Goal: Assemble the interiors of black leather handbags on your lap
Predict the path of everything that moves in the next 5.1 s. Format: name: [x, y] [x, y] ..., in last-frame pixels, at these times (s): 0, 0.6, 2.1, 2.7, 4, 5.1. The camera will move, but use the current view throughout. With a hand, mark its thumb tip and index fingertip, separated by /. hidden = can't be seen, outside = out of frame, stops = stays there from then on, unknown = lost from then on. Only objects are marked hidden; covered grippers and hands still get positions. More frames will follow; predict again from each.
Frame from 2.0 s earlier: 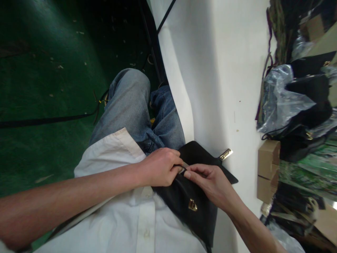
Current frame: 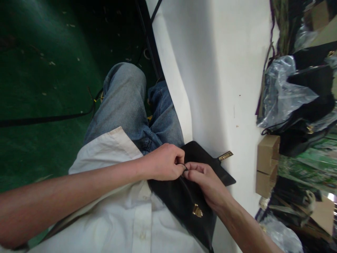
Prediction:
left hand: [180, 167]/[180, 171] [183, 169]/[182, 171] [180, 172]/[182, 169] [180, 174]/[182, 167] [181, 174]/[184, 167] [180, 169]/[185, 166]

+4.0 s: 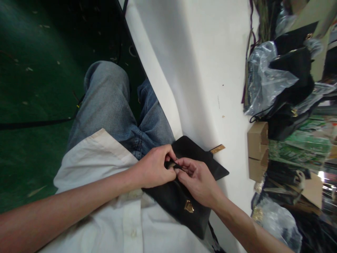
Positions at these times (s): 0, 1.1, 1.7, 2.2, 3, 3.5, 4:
black leather handbag: [183, 192] [185, 188] [184, 189] [184, 190] [185, 190] [189, 179] [183, 164]
left hand: [172, 169]/[174, 163] [170, 165]/[175, 162] [171, 167]/[176, 164] [171, 167]/[178, 164] [171, 168]/[177, 164] [201, 152]/[211, 134] [152, 108]/[157, 106]
right hand: [174, 172]/[169, 170] [175, 170]/[174, 169] [175, 172]/[173, 170] [175, 175]/[177, 176] [177, 175]/[179, 176] [190, 153]/[190, 155] [193, 136]/[201, 130]

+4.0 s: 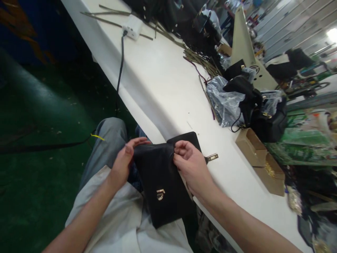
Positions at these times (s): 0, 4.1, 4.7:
black leather handbag: [165, 181] [144, 214] [133, 222]
left hand: [133, 143]/[143, 139] [171, 214]/[166, 218] [161, 229]/[151, 231]
right hand: [167, 155]/[175, 150] [258, 144]/[259, 147] [185, 190]/[178, 196]

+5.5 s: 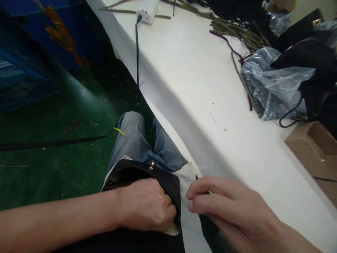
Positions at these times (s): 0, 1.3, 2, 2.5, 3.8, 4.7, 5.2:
black leather handbag: [141, 211] [153, 215] [153, 213] [152, 203] [155, 201] [155, 208] [156, 209]
small gold metal fastener: hidden hidden hidden [209, 161] [210, 166] [197, 186] hidden
left hand: [174, 219]/[163, 215] [183, 212]/[177, 213] [185, 214]/[178, 214] [186, 221]/[178, 220] [188, 218]/[181, 216] [188, 217]/[183, 216] [188, 216]/[177, 216]
right hand: [203, 200]/[189, 213] [188, 194]/[180, 199] [190, 197]/[187, 200] [211, 158]/[206, 157] [213, 167]/[210, 165] [198, 181]/[195, 192] [197, 202]/[189, 210]

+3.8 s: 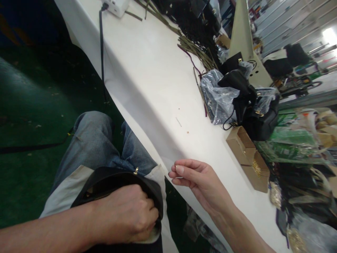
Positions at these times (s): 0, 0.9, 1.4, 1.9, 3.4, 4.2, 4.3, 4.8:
black leather handbag: [118, 214] [119, 223] [119, 224] [117, 225] [123, 224] stops
small gold metal fastener: [174, 167] [162, 189] hidden hidden hidden hidden hidden [163, 199]
left hand: [155, 223]/[148, 223] [155, 221]/[149, 222] [155, 220]/[143, 225] [157, 217]/[150, 219] [156, 205]/[148, 209] [157, 203]/[147, 207] stops
right hand: [176, 167]/[174, 165] [162, 184]/[160, 195] [160, 205]/[152, 217] [168, 199]/[159, 203] [164, 193]/[157, 195] stops

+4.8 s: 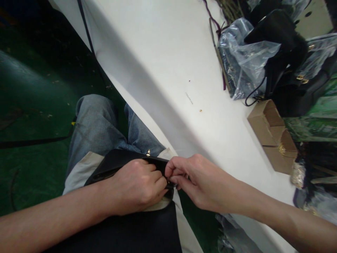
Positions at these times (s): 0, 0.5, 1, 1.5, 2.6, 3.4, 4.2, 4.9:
black leather handbag: [132, 207] [133, 207] [134, 208] [135, 207] [127, 191] [129, 194] [135, 197] [135, 197]
small gold metal fastener: [173, 184] hidden hidden hidden hidden hidden [151, 140] [150, 142]
left hand: [168, 186]/[158, 190] [168, 188]/[160, 190] [167, 188]/[161, 191] [159, 179]/[160, 178] [92, 158]/[103, 147] [130, 153]/[137, 146] [155, 137]/[158, 142] [155, 139]/[155, 143]
right hand: [177, 179]/[169, 181] [178, 184]/[169, 184] [179, 186]/[169, 183] [173, 184]/[169, 175] [176, 177]/[163, 179] [177, 142]/[178, 145] [150, 139]/[151, 145] [149, 142]/[153, 150]

